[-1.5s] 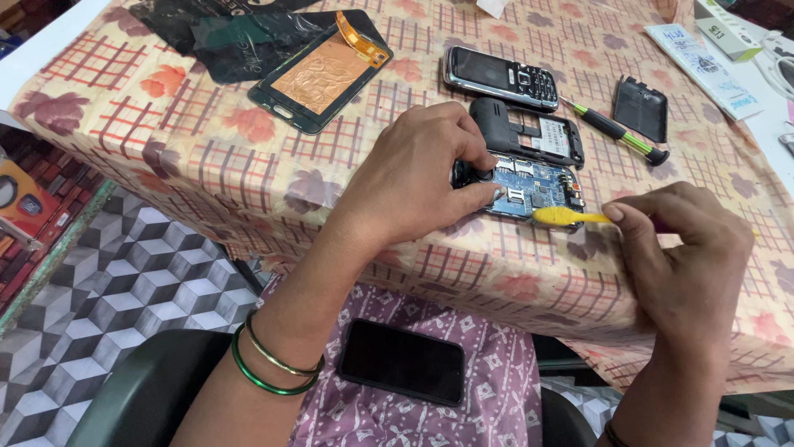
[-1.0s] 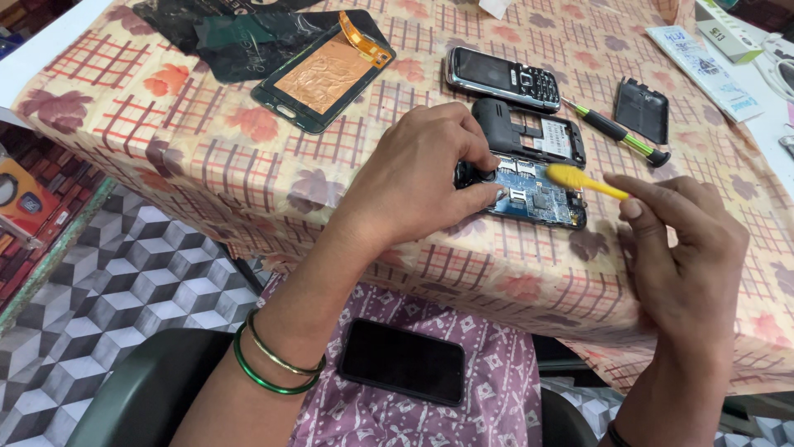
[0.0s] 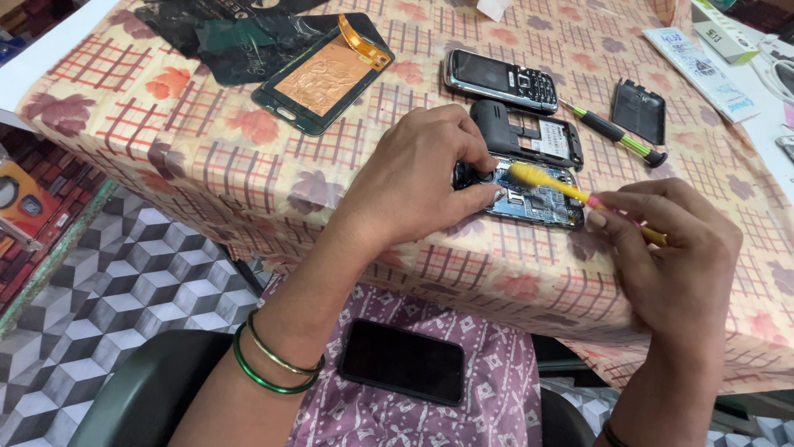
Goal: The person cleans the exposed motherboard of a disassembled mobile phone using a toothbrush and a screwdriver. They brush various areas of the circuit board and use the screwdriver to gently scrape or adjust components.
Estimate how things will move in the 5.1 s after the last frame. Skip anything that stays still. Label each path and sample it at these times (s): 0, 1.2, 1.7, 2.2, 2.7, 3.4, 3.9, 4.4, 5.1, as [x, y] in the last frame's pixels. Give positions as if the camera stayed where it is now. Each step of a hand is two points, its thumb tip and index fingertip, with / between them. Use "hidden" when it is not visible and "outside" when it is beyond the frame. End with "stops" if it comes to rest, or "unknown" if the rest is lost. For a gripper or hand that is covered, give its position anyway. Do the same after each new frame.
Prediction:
yellow and pink toothbrush: [592, 201] [590, 208] [593, 203] [600, 198] [595, 202] [598, 200] [603, 196] [585, 189] [633, 216]
left hand: [492, 192]/[481, 171] [491, 192]/[480, 173] [492, 194]/[482, 172] [494, 193]/[484, 171] [492, 193]/[482, 172] [493, 195]/[483, 172] [501, 198]/[483, 170] [492, 217]/[483, 171] [490, 217]/[483, 168]
right hand: [607, 208]/[605, 189] [601, 224]/[607, 201] [605, 211]/[610, 194] [609, 209]/[617, 194] [602, 208]/[609, 198] [604, 208]/[611, 197] [611, 203]/[622, 188] [597, 205]/[597, 186] [638, 233]/[646, 223]

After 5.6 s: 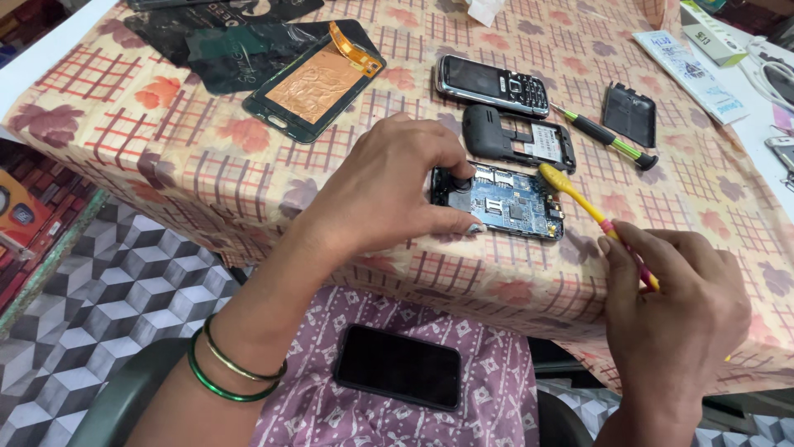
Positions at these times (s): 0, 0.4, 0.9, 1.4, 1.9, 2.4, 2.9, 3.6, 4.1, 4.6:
yellow and pink toothbrush: [608, 227] [626, 273] [619, 283] [603, 292] [603, 265] [579, 262] [635, 284] [617, 281] [618, 278] [602, 256]
left hand: [468, 224]/[461, 177] [470, 224]/[459, 178] [468, 223]/[457, 179] [469, 224]/[458, 178] [469, 224]/[458, 178] [468, 222]/[456, 178] [470, 226]/[461, 178] [470, 225]/[461, 177] [472, 227]/[462, 178] [465, 185]/[463, 180]
right hand: [616, 245]/[623, 235] [635, 289]/[647, 278] [620, 296]/[634, 279] [619, 318]/[623, 291] [624, 284]/[620, 255] [621, 288]/[590, 255] [670, 304]/[645, 272] [648, 299]/[619, 260] [648, 297]/[626, 261] [617, 272]/[624, 255]

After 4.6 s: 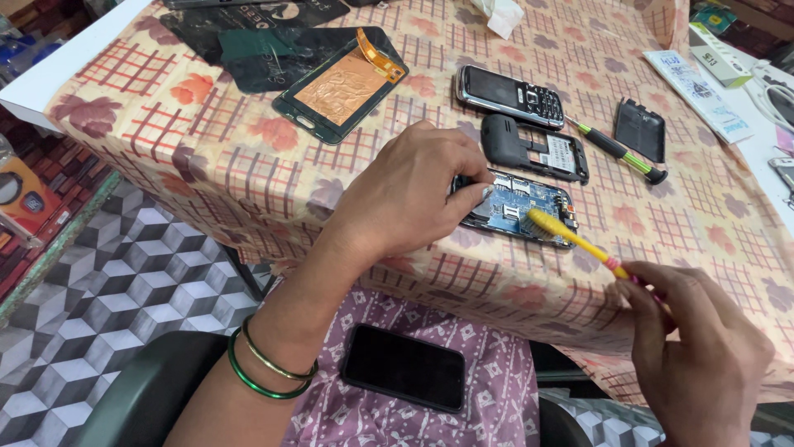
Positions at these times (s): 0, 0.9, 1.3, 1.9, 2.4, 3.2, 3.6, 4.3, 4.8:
yellow and pink toothbrush: [613, 264] [580, 251] [583, 268] [576, 271] [582, 276] [647, 293] [628, 291] [610, 293] [657, 288]
right hand: [627, 281]/[635, 265] [596, 270]/[603, 260] [597, 280]/[608, 272] [594, 283]/[601, 274] [599, 287]/[605, 272] [670, 318]/[675, 296] [655, 309]/[663, 290] [636, 312]/[643, 295] [684, 312]/[679, 288]

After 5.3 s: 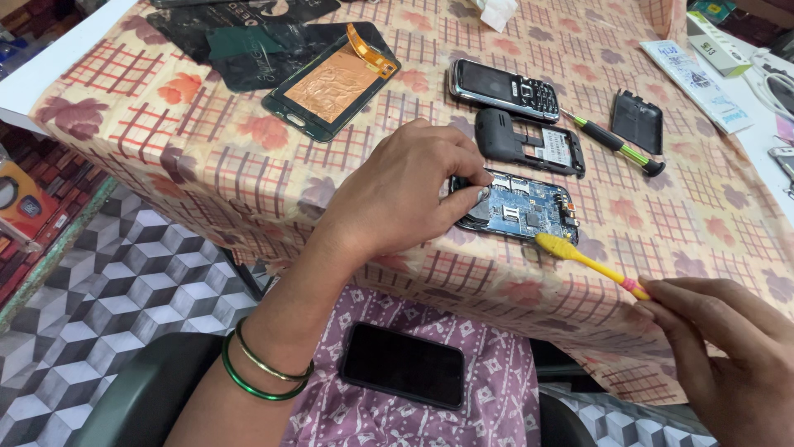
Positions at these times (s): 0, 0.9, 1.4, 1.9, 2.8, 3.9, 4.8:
yellow and pink toothbrush: [630, 286] [620, 277] [626, 283] [629, 284] [619, 289] [644, 299] [533, 273]
right hand: [659, 312]/[657, 289] [651, 304]/[649, 281] [649, 307]/[648, 280] [653, 309]/[655, 283] [648, 313]/[650, 291] [662, 315]/[663, 291] [554, 291]/[551, 269]

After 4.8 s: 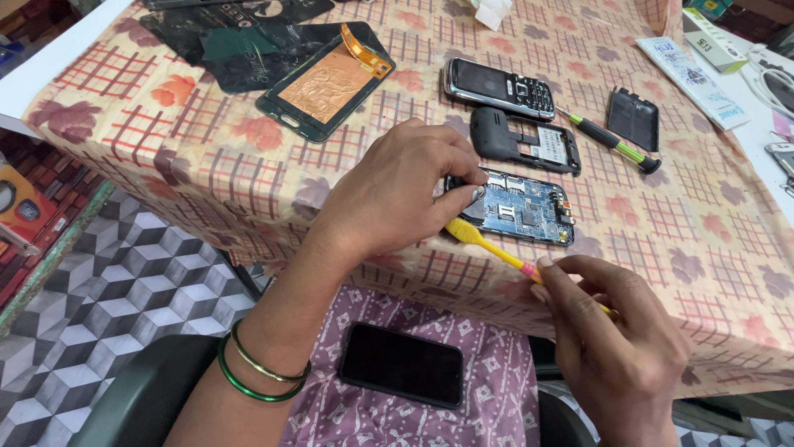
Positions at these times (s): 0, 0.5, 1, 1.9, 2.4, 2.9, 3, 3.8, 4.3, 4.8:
yellow and pink toothbrush: [530, 269] [600, 276] [647, 272] [634, 263] [575, 221] [559, 224] [557, 224] [544, 221] [564, 221] [600, 227]
right hand: [550, 287]/[547, 265] [628, 300]/[625, 274] [661, 291]/[671, 274] [612, 273]/[626, 262] [565, 221]/[538, 188] [553, 225]/[518, 201] [554, 224]/[519, 199] [537, 223]/[513, 202] [549, 222]/[525, 200] [611, 220]/[622, 221]

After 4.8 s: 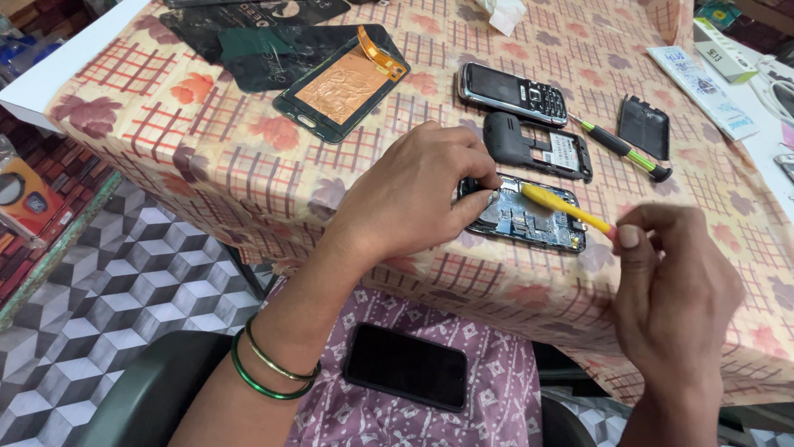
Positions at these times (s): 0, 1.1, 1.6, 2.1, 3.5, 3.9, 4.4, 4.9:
yellow and pink toothbrush: [612, 232] [608, 239] [581, 234] [587, 220] [662, 277] [652, 271] [662, 275] [662, 271]
right hand: [623, 226]/[634, 228] [610, 255]/[625, 237] [599, 261]/[606, 244] [605, 255]/[604, 231] [685, 315]/[693, 287] [677, 312]/[683, 280] [684, 312]/[692, 284] [687, 314]/[693, 283]

